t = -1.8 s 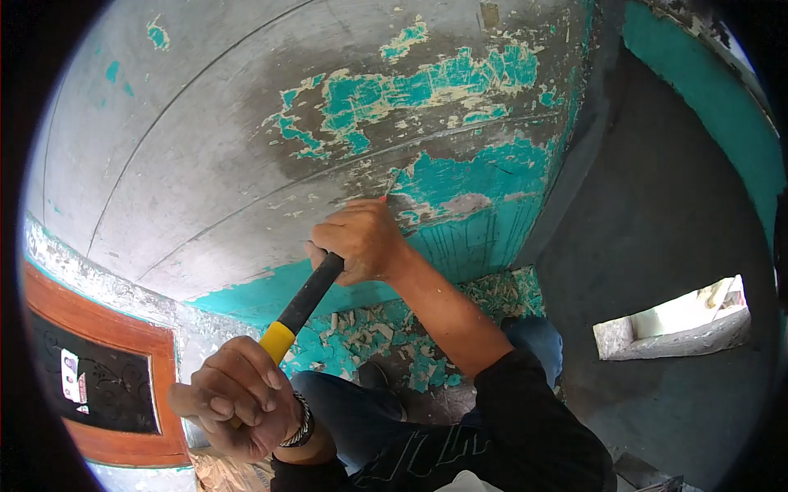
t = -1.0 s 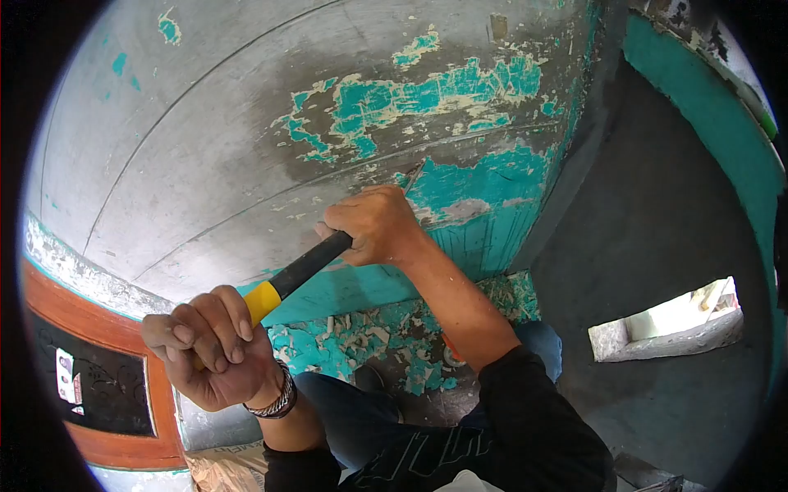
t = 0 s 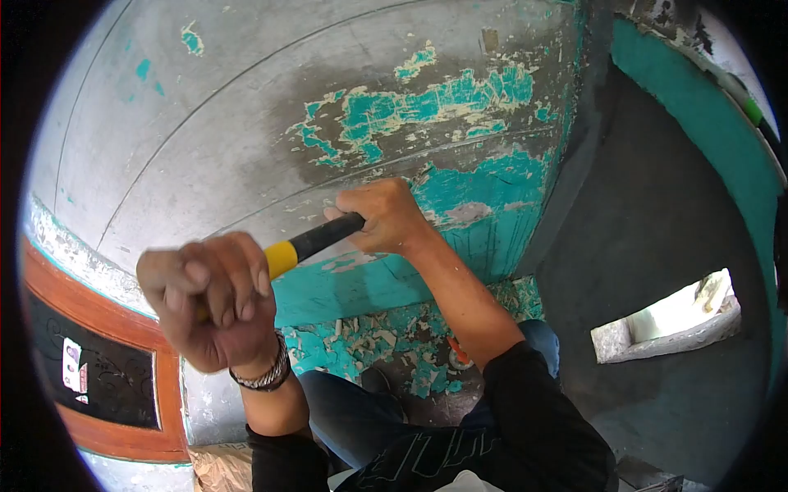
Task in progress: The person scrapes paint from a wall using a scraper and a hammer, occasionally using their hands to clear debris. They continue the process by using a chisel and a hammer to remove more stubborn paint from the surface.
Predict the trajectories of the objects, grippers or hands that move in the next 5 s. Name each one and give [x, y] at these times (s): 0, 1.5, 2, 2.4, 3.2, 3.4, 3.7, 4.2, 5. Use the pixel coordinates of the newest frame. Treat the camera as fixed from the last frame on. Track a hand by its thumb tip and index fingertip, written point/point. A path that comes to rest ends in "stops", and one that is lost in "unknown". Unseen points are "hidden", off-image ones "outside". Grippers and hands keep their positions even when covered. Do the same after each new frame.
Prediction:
long scraper with yellow and black handle and red neck: [330, 232] [626, 135] [567, 130] [545, 114] [550, 126] [569, 135] [569, 137] [566, 95] [574, 119]
left hand: [162, 288]/[190, 282] [424, 230]/[442, 199] [410, 257]/[417, 220] [408, 318]/[395, 268] [390, 326]/[376, 277] [391, 326]/[378, 278] [395, 330]/[381, 280] [393, 329]/[381, 283] [398, 338]/[392, 294]
right hand: [336, 217]/[352, 214] [594, 114]/[578, 120] [525, 107]/[510, 124] [513, 103]/[504, 122] [518, 108]/[511, 123] [523, 109]/[518, 125] [532, 113]/[524, 128] [530, 85]/[520, 92] [537, 88]/[530, 110]

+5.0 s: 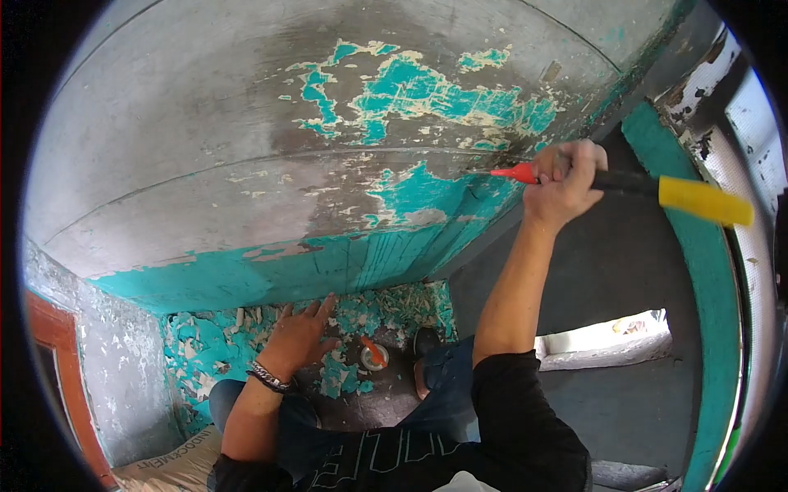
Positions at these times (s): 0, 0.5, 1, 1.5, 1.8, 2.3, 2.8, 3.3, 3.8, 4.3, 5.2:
long scraper with yellow and black handle and red neck: [608, 181] [602, 172] [605, 175] [600, 172] [609, 184] [601, 172] [586, 168] [619, 183] [622, 192] [478, 138] [548, 224]
right hand: [588, 141]/[568, 154] [577, 138]/[561, 152] [578, 140]/[564, 156] [575, 138]/[562, 155] [580, 143]/[567, 159] [574, 140]/[561, 155] [551, 141]/[546, 152] [601, 148]/[584, 162] [589, 145]/[579, 161] [461, 135]/[469, 142] [472, 184]/[485, 192]

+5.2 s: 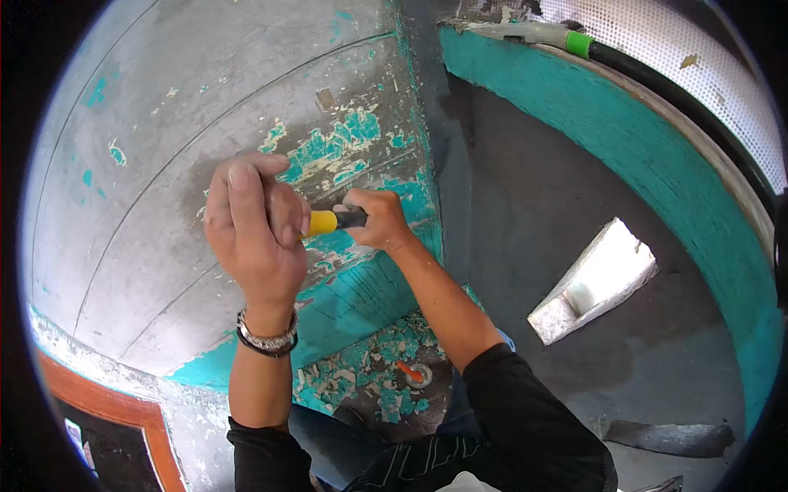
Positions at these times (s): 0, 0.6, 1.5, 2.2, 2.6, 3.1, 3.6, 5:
long scraper with yellow and black handle and red neck: [350, 219] [301, 281] [316, 276] [300, 299] [319, 287] [310, 313] [297, 285] [302, 300]
left hand: [228, 171]/[270, 162] [231, 350]/[234, 329] [277, 324]/[270, 311] [272, 346]/[264, 335] [286, 333]/[277, 321] [285, 360]/[277, 349] [262, 344]/[250, 326] [272, 356]/[258, 343]
right hand: [338, 212]/[351, 211] [308, 248]/[315, 244] [331, 254]/[335, 251] [314, 272]/[316, 266] [332, 264]/[337, 260] [320, 287]/[321, 280] [307, 255]/[316, 249] [307, 269]/[316, 264]

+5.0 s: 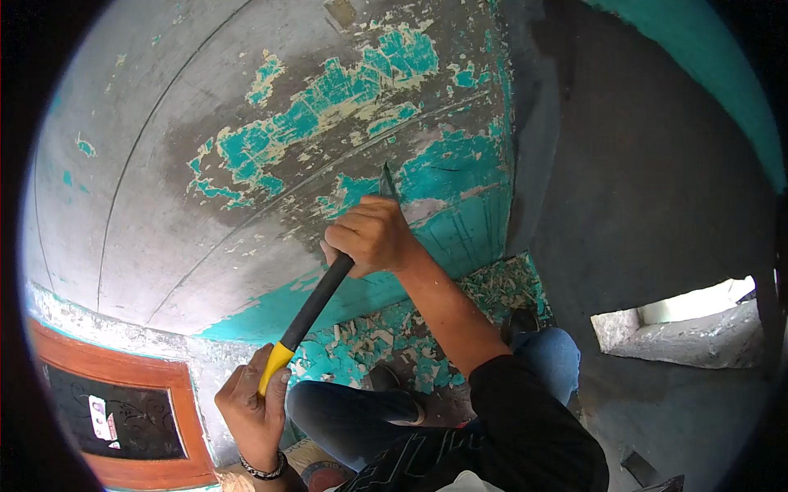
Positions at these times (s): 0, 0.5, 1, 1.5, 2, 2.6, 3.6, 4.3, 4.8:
long scraper with yellow and black handle and red neck: [321, 295] [335, 302] [364, 300] [340, 294] [368, 300] [398, 260] [374, 303] [366, 306] [429, 261]
left hand: [279, 368]/[264, 349] [299, 368]/[285, 350] [327, 357]/[313, 341] [311, 359]/[305, 347] [341, 362]/[338, 350] [361, 308]/[360, 295] [358, 356]/[357, 351] [350, 347]/[349, 347] [409, 312]/[402, 305]
right hand: [332, 249]/[342, 245] [344, 254]/[351, 253] [378, 263]/[385, 259] [391, 277]/[413, 253] [392, 234]/[381, 245] [459, 183]/[436, 189] [393, 237]/[381, 248] [389, 235]/[377, 247] [470, 177]/[450, 189]

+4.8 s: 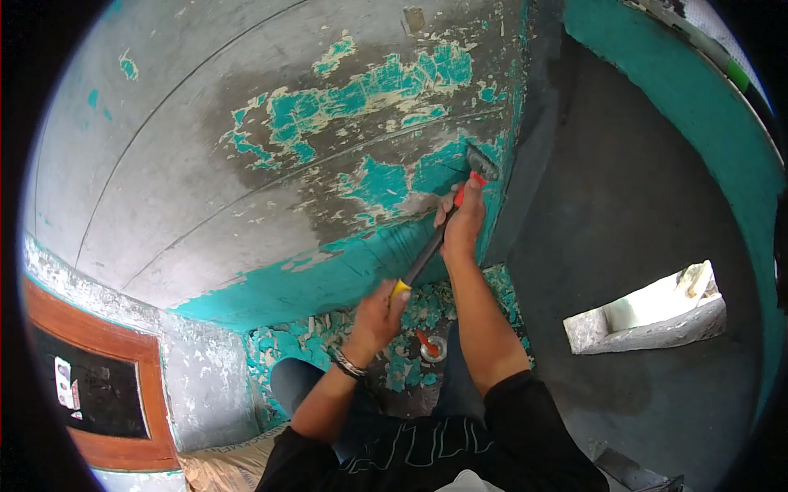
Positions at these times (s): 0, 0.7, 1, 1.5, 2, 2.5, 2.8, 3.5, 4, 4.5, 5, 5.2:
long scraper with yellow and black handle and red neck: [431, 247] [399, 263] [409, 271] [432, 252] [415, 241] [422, 242] [399, 265] [424, 261] [414, 255] [414, 261] [440, 248] [441, 255]
left hand: [406, 293]/[399, 288] [391, 298]/[382, 294] [403, 308]/[393, 310] [419, 302]/[408, 303] [386, 289]/[377, 281] [389, 291]/[385, 265] [371, 313]/[366, 290] [396, 311]/[391, 289] [388, 288]/[382, 269] [385, 310]/[376, 288] [413, 285]/[405, 266] [414, 288]/[405, 270]
right hand: [476, 178]/[456, 186] [416, 193]/[405, 209] [431, 204]/[419, 220] [460, 178]/[443, 196] [474, 167]/[449, 179] [478, 173]/[455, 185] [445, 203]/[424, 215] [469, 200]/[448, 208] [471, 194]/[449, 204] [463, 211]/[445, 218] [493, 197]/[476, 202] [486, 217]/[472, 221]

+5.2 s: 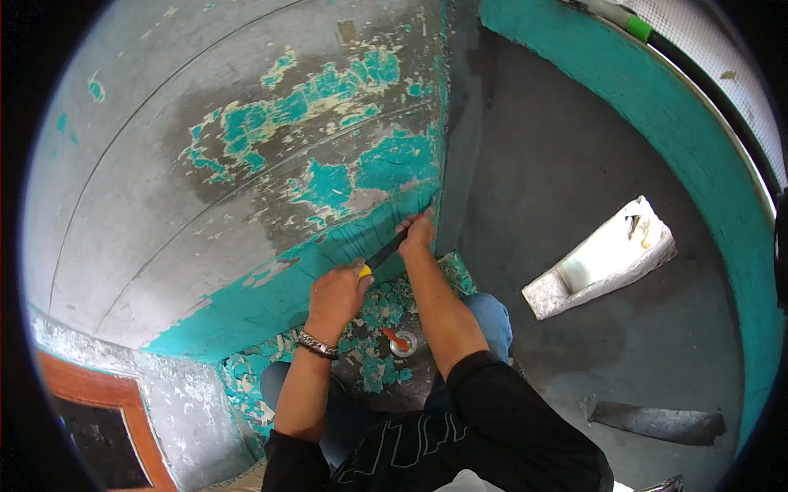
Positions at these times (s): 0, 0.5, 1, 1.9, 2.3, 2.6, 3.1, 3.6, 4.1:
long scraper with yellow and black handle and red neck: [392, 246] [371, 287] [395, 294] [421, 274] [419, 273] [408, 280] [447, 224] [444, 276] [369, 283]
left hand: [371, 279]/[360, 263] [373, 331]/[360, 316] [372, 348]/[364, 330] [409, 332]/[408, 309] [398, 334]/[393, 308] [392, 349]/[382, 303] [394, 367]/[389, 326] [401, 369]/[382, 318] [356, 376]/[367, 320]
right hand: [429, 205]/[416, 211] [365, 255]/[368, 252] [404, 253]/[402, 250] [427, 221]/[423, 222] [429, 226]/[425, 228] [416, 226]/[414, 226] [421, 219]/[426, 202] [415, 237]/[421, 230] [369, 242]/[380, 225]

